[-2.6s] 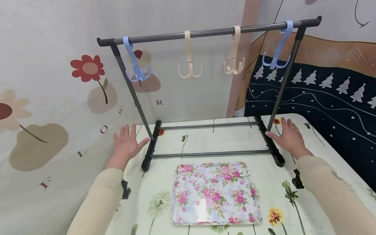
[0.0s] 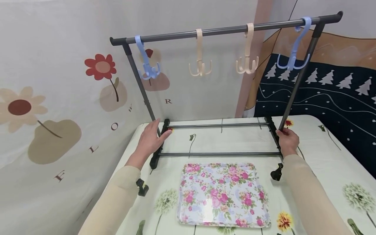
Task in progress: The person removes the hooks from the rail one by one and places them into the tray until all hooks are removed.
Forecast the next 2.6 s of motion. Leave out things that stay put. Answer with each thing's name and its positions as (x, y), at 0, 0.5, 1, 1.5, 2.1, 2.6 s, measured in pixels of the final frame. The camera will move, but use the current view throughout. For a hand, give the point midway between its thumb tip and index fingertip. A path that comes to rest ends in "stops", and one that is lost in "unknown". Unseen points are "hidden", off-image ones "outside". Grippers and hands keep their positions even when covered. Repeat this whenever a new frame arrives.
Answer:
left hand: (159, 125) (151, 111) (135, 84) (130, 61) (134, 53) (135, 50)

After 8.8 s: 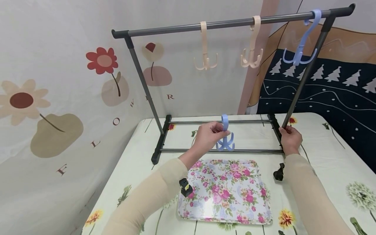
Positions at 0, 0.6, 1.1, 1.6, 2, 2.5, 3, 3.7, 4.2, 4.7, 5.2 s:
blue plastic multi-prong hook: (225, 135) (237, 149) (243, 157) (243, 164) (243, 165) stops
left hand: (223, 133) (235, 147) (240, 156) (241, 162) (241, 164) (239, 166) (228, 155) (217, 124) (209, 104) (199, 87) (193, 63)

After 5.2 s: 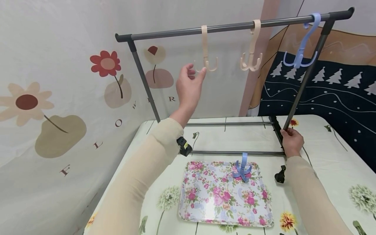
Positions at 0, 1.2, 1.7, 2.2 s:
left hand: (194, 65) (200, 46) (201, 48) (203, 52)

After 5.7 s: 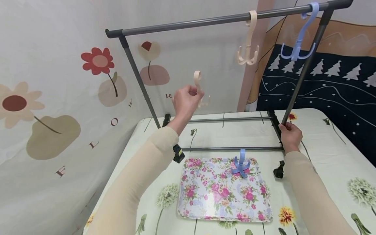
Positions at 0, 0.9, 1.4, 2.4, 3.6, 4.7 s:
beige plastic multi-prong hook: (199, 90) (208, 122) (210, 139) (211, 155) (210, 163) (210, 164)
left hand: (196, 92) (206, 124) (207, 139) (208, 157) (208, 163) (183, 146)

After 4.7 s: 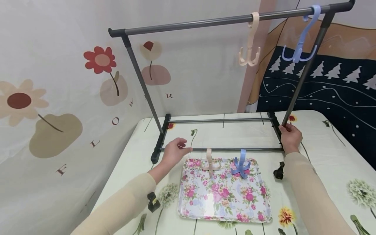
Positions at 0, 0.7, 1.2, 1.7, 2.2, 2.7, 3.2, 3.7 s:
left hand: (184, 145) (150, 110) (142, 99) stops
right hand: (278, 125) (279, 125) (279, 125) (278, 125) (283, 121) (274, 104) (267, 72) (260, 44)

